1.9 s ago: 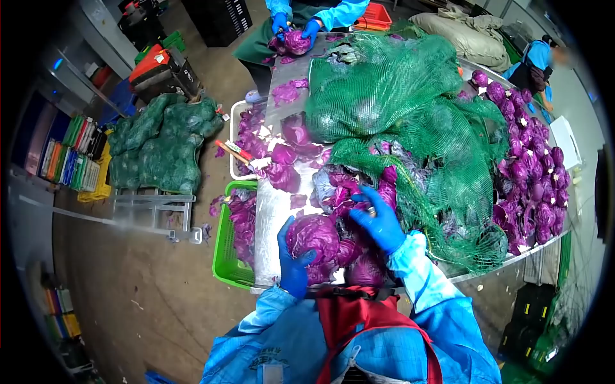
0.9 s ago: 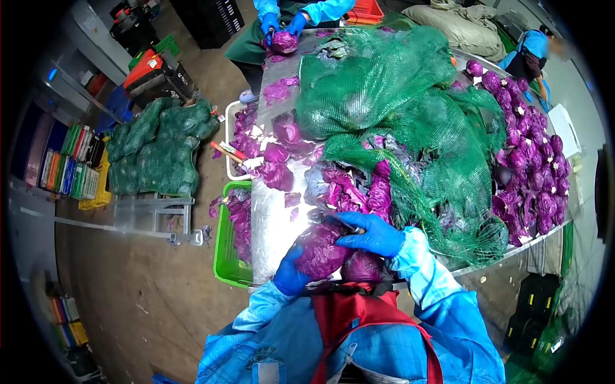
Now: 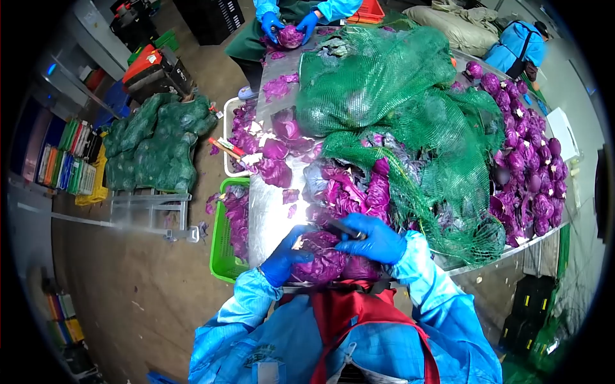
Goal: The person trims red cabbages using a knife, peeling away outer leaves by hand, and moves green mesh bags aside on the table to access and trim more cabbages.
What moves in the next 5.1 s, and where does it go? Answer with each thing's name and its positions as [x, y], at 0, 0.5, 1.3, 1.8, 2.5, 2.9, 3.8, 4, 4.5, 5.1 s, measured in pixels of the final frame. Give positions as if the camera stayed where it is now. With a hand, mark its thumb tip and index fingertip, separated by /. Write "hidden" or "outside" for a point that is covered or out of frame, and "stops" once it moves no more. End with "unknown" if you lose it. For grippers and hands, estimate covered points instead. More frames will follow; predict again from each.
peeled red cabbage: [318, 256] [322, 252] [350, 246] [364, 240] [484, 191] [517, 198] [532, 211] stops
curved knife with wooden handle: [338, 227] [366, 208] [424, 210] [473, 212] [514, 253] [521, 266] [511, 240] [502, 255] [532, 249] [485, 238]
green mesh bag with orange tie: [432, 180] [432, 180] [432, 180] [432, 180] [432, 180] [432, 180] [442, 178] [436, 184] [447, 172] [440, 184]
left hand: [310, 258]/[316, 230] [321, 248]/[321, 223] [357, 242]/[354, 211] [363, 225]/[377, 220] [511, 174]/[510, 181] [533, 188]/[529, 194] [480, 230]/[474, 228] [474, 253]/[469, 243] [500, 221]/[503, 212] [475, 215]/[474, 209]
right hand: [340, 249]/[338, 232] [351, 220]/[352, 223] [395, 229]/[394, 227] [472, 205]/[468, 199] [518, 247]/[511, 238] [522, 264]/[515, 258] [507, 244]/[507, 245] [499, 252]/[495, 256] [533, 240]/[530, 240] [478, 236]/[477, 237]

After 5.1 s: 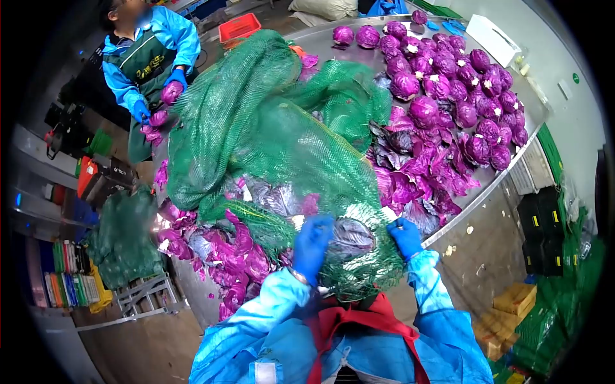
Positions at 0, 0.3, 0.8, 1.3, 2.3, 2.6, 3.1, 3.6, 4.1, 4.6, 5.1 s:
curved knife with wooden handle: [399, 227] [376, 236] [358, 217] [385, 204] [451, 170] [420, 221] [409, 214] [407, 213] stops
green mesh bag with orange tie: [322, 192] [314, 187] [303, 192] [303, 195] [316, 182] [321, 179] [297, 172] [270, 161] [266, 158] [258, 200] [265, 211]
green mesh bag of cabbages: [226, 115] [226, 115] [226, 115] [226, 115] [226, 115] [226, 115] [230, 104] [230, 88] [234, 91] [234, 101] [222, 107]
untrimmed red cabbage: [349, 238] [345, 239] [284, 246] [260, 269] [272, 289] [276, 292] stops
left hand: [333, 231]/[333, 221] [334, 235]/[327, 223] [258, 247]/[266, 233] [244, 280]/[232, 270] [271, 297]/[250, 275] [265, 272]/[259, 262] [219, 157]/[206, 136] [176, 106]/[172, 109] [173, 112]/[168, 116] [178, 112]/[172, 113] [208, 191]/[199, 168]
right hand: [387, 229]/[388, 230] [367, 236]/[366, 237] [345, 227]/[347, 229] [386, 196]/[385, 203] [440, 158]/[437, 167] [416, 203]/[418, 207] [417, 211]/[424, 205] [281, 121]/[290, 107] [277, 107]/[283, 108] [300, 256]/[303, 253] [306, 250]/[311, 251]

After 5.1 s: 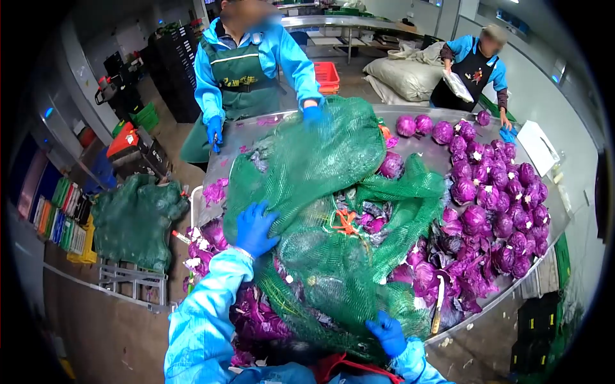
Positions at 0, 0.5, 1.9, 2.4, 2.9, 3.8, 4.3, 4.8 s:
green mesh bag with orange tie: [332, 278] [340, 273] [406, 181] [346, 302] [347, 300] [344, 268] [349, 263] [411, 209]
large untrimmed red cabbage: hidden hidden hidden [297, 210] [297, 210] [297, 210] [242, 284] hidden
left hand: [278, 239]/[277, 214] [314, 216]/[318, 198] [192, 89]/[215, 78] [240, 263]/[238, 257] [282, 274]/[281, 265] [272, 238]/[261, 209] [234, 289]/[224, 273] [337, 247]/[338, 233]
right hand: [366, 324]/[368, 325] [379, 353]/[379, 352] [498, 198]/[492, 205] [406, 292]/[407, 285] [364, 295]/[365, 293] [400, 247]/[406, 224] [439, 194]/[430, 173] [517, 138]/[501, 109]

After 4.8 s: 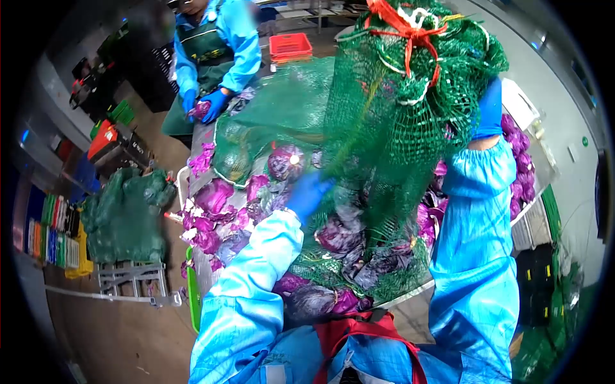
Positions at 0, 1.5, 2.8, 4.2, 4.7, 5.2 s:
green mesh bag with orange tie: [399, 125] [291, 115] [368, 139] [340, 139] [359, 137] [387, 135]
left hand: [332, 184]/[331, 173] [354, 84]/[355, 67] [332, 97]/[343, 81] [260, 124]/[254, 96] [356, 155]/[344, 111] [320, 149]/[328, 140]
right hand: [481, 55]/[464, 35] [389, 189]/[381, 163] [437, 193]/[428, 183] [434, 129]/[421, 120] [373, 160]/[367, 142] [458, 115]/[440, 99]

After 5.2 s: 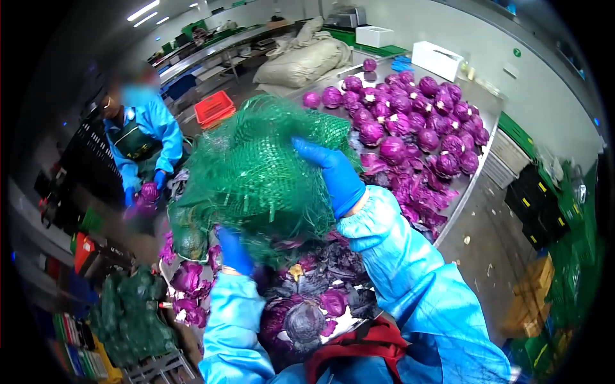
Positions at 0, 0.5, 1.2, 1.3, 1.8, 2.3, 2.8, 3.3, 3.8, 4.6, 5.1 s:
curved knife with wooden handle: hidden hidden [403, 239] [403, 239] [403, 239] [403, 239] [403, 239] [407, 234] [393, 263] [323, 299] [314, 300]
green mesh bag with orange tie: [269, 182] [312, 194] [338, 200] [330, 197] [475, 222] [475, 290] [464, 358] hidden hidden hidden hidden
dark red cabbage: hidden hidden hidden hidden hidden hidden [266, 365] [266, 365] [263, 359] [288, 341] [288, 341]
bunch of loose cabbage leaves: hidden hidden hidden hidden hidden [270, 319] [270, 319] [270, 319] [270, 319] [276, 292] [227, 327]
left hand: [233, 214]/[239, 202] [285, 266]/[289, 229] [321, 233]/[315, 193] [322, 237]/[319, 200] [357, 254]/[360, 220] [346, 270]/[353, 247] [271, 288]/[268, 266] [232, 366]/[219, 357] [275, 370]/[236, 355] [291, 308]/[275, 288] [221, 352]/[207, 343]
right hand: [301, 139]/[283, 132] [338, 184]/[331, 166] [365, 212]/[378, 172] [351, 223]/[357, 192] [480, 238]/[472, 226] [476, 304]/[481, 297] [482, 336]/[480, 336] [406, 244]/[413, 240] [391, 259]/[391, 255] [326, 307]/[322, 303] [317, 312]/[314, 308]

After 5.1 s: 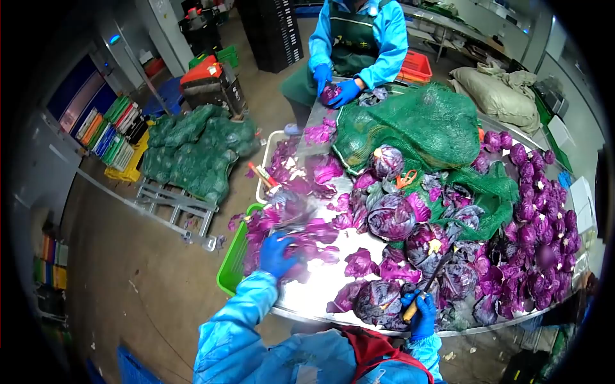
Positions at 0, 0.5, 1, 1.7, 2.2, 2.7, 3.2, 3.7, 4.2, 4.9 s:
curved knife with wooden handle: [426, 288] [408, 289] [366, 280] [352, 263] [363, 267] [362, 278] [360, 275] [355, 268] [349, 261] [345, 250]
dark red cabbage: [378, 302] [378, 302] [331, 256] [324, 259] [341, 264] [344, 258] [343, 254] [340, 264] [328, 264] [331, 262]
bunch of loose cabbage leaves: [293, 233] [253, 242] stops
left hand: [299, 257]/[296, 239] [332, 291]/[333, 279] [328, 270]/[315, 239] [319, 268]/[300, 245] [340, 289]/[321, 254] [347, 277]/[323, 246] [342, 273]/[324, 244] [339, 281]/[321, 248] [329, 274]/[312, 249] [336, 274]/[312, 253]
right hand: [420, 299]/[418, 293] [402, 300]/[406, 289] [366, 283]/[364, 279] [348, 268]/[345, 265] [363, 283]/[368, 277] [360, 287]/[368, 281] [356, 283]/[363, 278] [351, 282]/[351, 280] [346, 274]/[348, 256] [346, 263]/[351, 251]

